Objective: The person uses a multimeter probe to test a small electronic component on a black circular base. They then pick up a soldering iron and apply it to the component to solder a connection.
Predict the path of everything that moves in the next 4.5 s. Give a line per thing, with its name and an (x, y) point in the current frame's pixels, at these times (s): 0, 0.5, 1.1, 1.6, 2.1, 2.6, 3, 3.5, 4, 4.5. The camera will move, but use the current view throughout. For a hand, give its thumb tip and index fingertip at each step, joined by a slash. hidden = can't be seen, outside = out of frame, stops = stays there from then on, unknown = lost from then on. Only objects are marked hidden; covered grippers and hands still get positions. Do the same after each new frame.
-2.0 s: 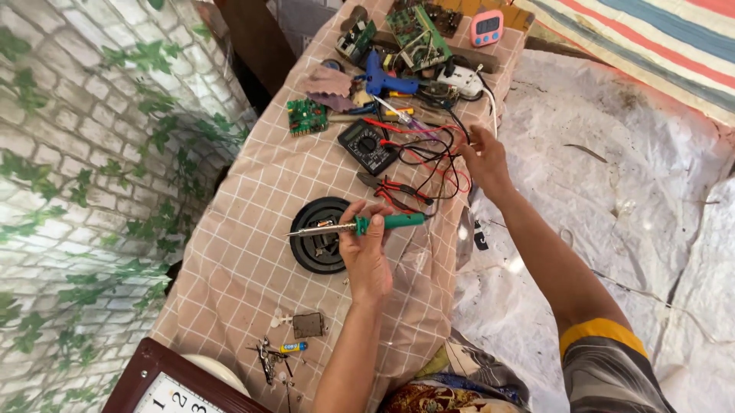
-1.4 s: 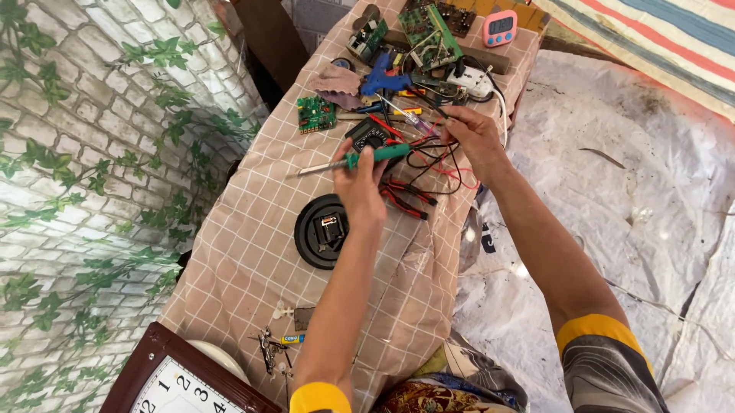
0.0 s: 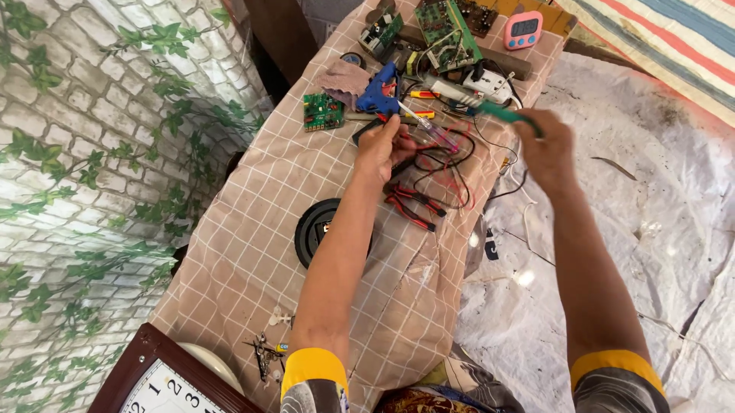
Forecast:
green-handled soldering iron: (478, 104) (533, 141) (619, 197) (404, 261) (380, 272) (361, 254) (357, 260) (359, 260) (364, 267) (372, 273)
left hand: (396, 118)/(404, 130) (421, 120)/(421, 117) (478, 200)/(484, 184) (422, 263)/(426, 258) (392, 283)/(401, 271) (375, 257)/(382, 262) (372, 262)/(371, 270) (373, 264)/(374, 272) (383, 262)/(380, 272) (378, 281)/(380, 283)

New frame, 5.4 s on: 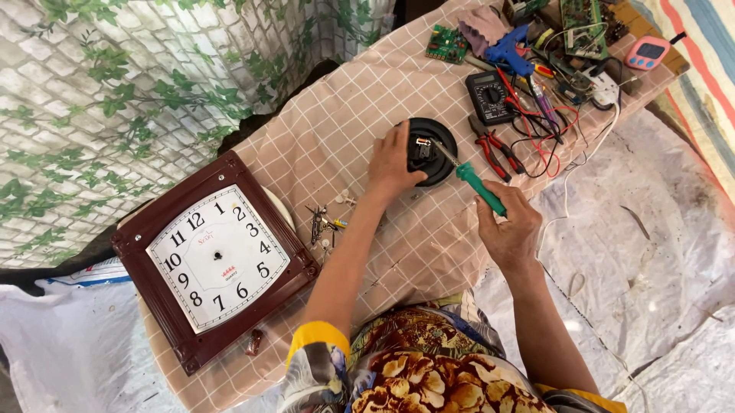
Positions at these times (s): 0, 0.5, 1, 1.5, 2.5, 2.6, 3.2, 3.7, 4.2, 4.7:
green-handled soldering iron: (465, 172) (465, 174) (460, 169) (450, 156) (442, 157) (441, 157) (439, 158) (444, 160) stops
left hand: (423, 175)/(404, 120) (427, 168)/(406, 139) (422, 169)/(395, 137) (424, 162)/(398, 122) (420, 156)/(401, 127) stops
right hand: (480, 194)/(484, 183) (479, 196)/(482, 185) (473, 191)/(475, 180) (463, 178)/(465, 167) stops

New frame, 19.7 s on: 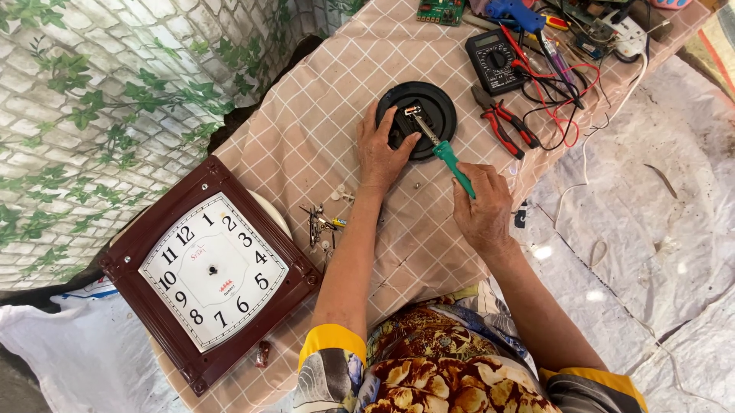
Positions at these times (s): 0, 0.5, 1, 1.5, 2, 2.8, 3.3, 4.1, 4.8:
green-handled soldering iron: (443, 150) (446, 150) (439, 151) (445, 151) (450, 147) (450, 138) (438, 148) (428, 152) (429, 153)
right hand: (456, 177)/(457, 165) (460, 178)/(460, 166) (454, 178)/(455, 167) (460, 177)/(459, 165) (467, 172)/(466, 161) (470, 161)/(468, 148) (455, 172)/(453, 160) (445, 177)/(441, 165) (446, 177)/(442, 165)

